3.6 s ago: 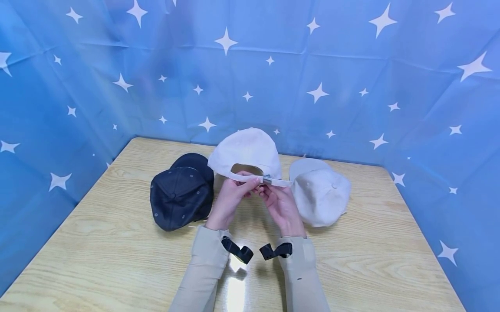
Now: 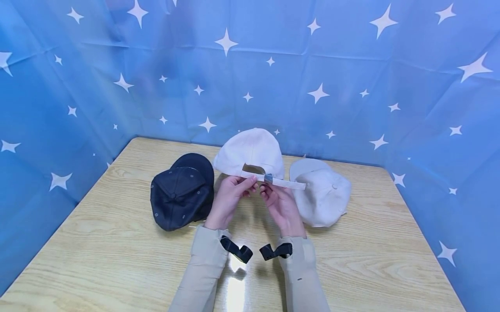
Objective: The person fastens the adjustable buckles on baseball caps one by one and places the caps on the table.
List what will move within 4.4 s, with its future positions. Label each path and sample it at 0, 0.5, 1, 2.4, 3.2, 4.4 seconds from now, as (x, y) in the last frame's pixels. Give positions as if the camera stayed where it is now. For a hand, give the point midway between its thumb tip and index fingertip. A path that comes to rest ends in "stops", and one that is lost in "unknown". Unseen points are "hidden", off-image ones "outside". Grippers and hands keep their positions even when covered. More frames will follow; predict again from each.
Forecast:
left hand: (262, 179) (262, 179) (262, 180) (259, 179) (259, 178) (243, 164)
right hand: (273, 179) (270, 179) (265, 181) (268, 178) (273, 179) (283, 170)

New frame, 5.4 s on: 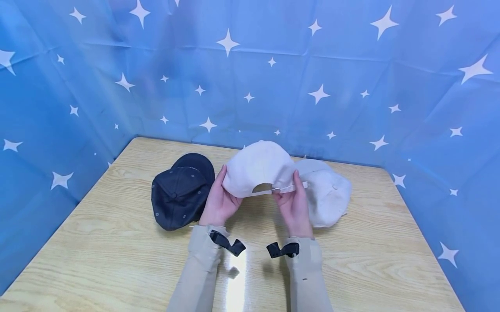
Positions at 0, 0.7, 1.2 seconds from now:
white baseball cap: (259, 169) (255, 176) (259, 191)
right hand: (298, 171) (294, 180) (291, 184)

